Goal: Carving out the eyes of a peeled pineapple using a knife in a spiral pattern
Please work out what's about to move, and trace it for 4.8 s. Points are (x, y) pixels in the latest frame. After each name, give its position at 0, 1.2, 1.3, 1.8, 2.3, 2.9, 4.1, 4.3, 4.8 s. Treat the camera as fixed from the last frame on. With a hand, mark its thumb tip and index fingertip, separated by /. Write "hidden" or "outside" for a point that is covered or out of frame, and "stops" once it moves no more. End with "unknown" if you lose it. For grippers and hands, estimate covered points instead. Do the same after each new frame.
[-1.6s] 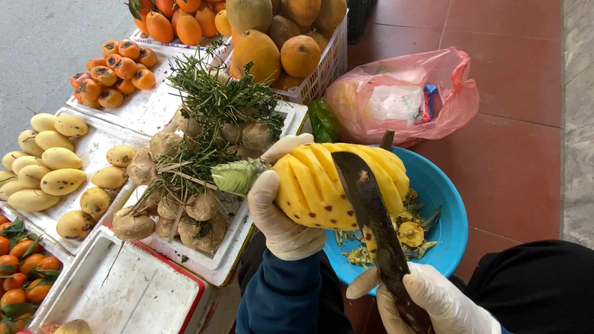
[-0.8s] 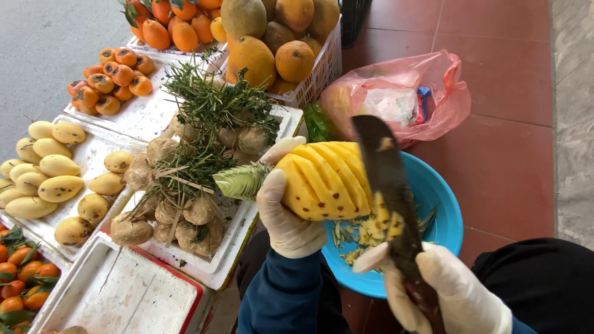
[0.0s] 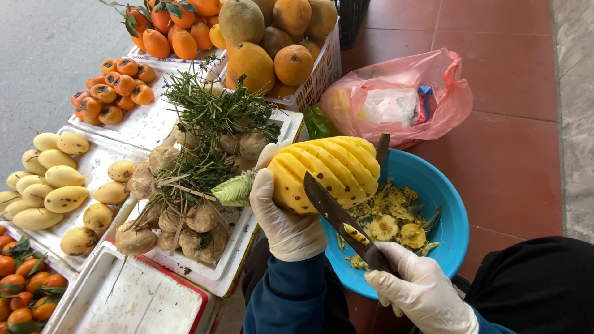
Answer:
peeled yellow pineapple with green stem: (323, 174) (325, 180) (326, 181) (344, 190) (331, 174) (328, 172) (335, 176) (341, 180) (345, 181)
large dark-bladed knife: (357, 239) (371, 236) (370, 236) (376, 221) (360, 234) (357, 234) (373, 229) (371, 225) (375, 211)
left hand: (266, 176)/(274, 153) (270, 178)/(284, 150) (271, 179)/(284, 149) (293, 183)/(295, 164) (277, 166)/(282, 146) (274, 170)/(278, 151) (285, 169)/(290, 144) (296, 172)/(295, 154) (312, 174)/(315, 146)
right hand: (369, 269)/(367, 246) (391, 258)/(341, 289) (390, 260)/(340, 289) (400, 245)/(341, 274) (376, 271)/(367, 259) (367, 263)/(363, 244) (398, 243)/(355, 270) (390, 245)/(342, 274) (393, 227)/(343, 256)

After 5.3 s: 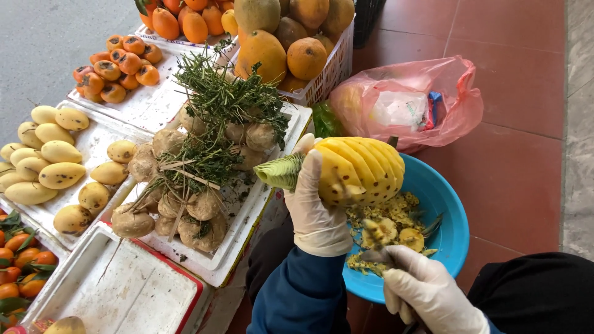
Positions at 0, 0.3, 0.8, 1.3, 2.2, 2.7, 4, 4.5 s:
large dark-bladed knife: (373, 240) (375, 245) (366, 236) (362, 229) (361, 226) (368, 223) (384, 224) (425, 216)
left hand: (314, 158)/(307, 138) (285, 157)/(295, 138) (287, 157)/(299, 138) (290, 161)/(299, 143) (299, 164)/(309, 143) (327, 175)/(326, 141) (312, 165)/(326, 142) (296, 158)/(313, 141)
right hand: (385, 269)/(368, 260) (390, 272)/(371, 265) (377, 270)/(370, 256) (373, 263)/(366, 246) (372, 257)/(365, 243) (377, 254)/(362, 250) (404, 252)/(352, 274) (436, 251)/(383, 256)

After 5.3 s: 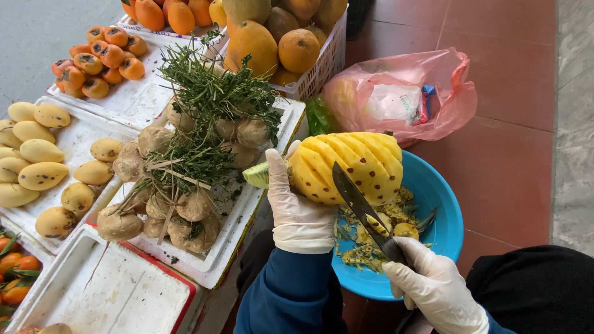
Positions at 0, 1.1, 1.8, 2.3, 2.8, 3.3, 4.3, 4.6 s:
peeled yellow pineapple with green stem: (343, 169) (342, 172) (350, 178) (359, 183) (341, 171) (339, 171) (343, 176) (343, 178)
large dark-bladed knife: (378, 229) (396, 232) (393, 230) (390, 213) (381, 230) (377, 230) (405, 237) (402, 234)
left hand: (270, 155)/(298, 142) (290, 158)/(294, 142) (298, 158)/(306, 143) (311, 162)/(313, 145) (286, 157)/(292, 142) (286, 161)/(290, 143) (288, 159)/(298, 141) (290, 160)/(300, 142)
right hand: (387, 261)/(382, 246) (422, 254)/(368, 278) (413, 251)/(360, 272) (408, 231)/(357, 255) (394, 267)/(385, 250) (389, 263)/(382, 248) (428, 259)/(391, 255) (425, 255)/(370, 278)

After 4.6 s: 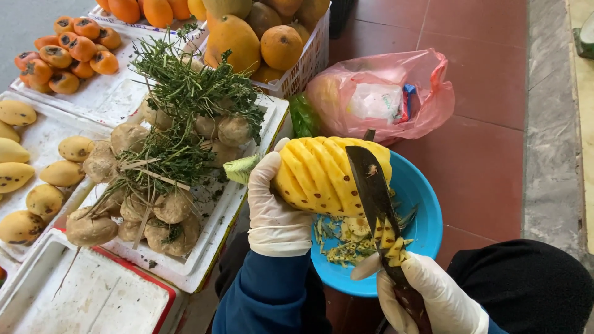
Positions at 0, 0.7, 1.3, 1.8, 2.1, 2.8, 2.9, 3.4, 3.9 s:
peeled yellow pineapple with green stem: (329, 176) (338, 182) (315, 170) (315, 168) (314, 168) (320, 172) (318, 171) (323, 174) (326, 178)
large dark-bladed knife: (387, 232) (384, 219) (377, 236) (375, 233) (374, 233) (369, 226) (381, 232) (403, 239) (399, 237)
left hand: (274, 158)/(284, 140) (290, 163)/(299, 140) (263, 156)/(275, 144) (258, 152)/(283, 142) (257, 150)/(278, 141) (264, 157)/(283, 145) (262, 155)/(279, 143) (269, 150)/(291, 141) (276, 152)/(297, 145)
right hand: (409, 252)/(356, 277) (403, 241)/(347, 264) (389, 273)/(381, 254) (386, 268)/(378, 248) (386, 268)/(379, 248) (383, 254)/(367, 248) (396, 268)/(364, 261) (425, 262)/(368, 280) (420, 262)/(365, 280)

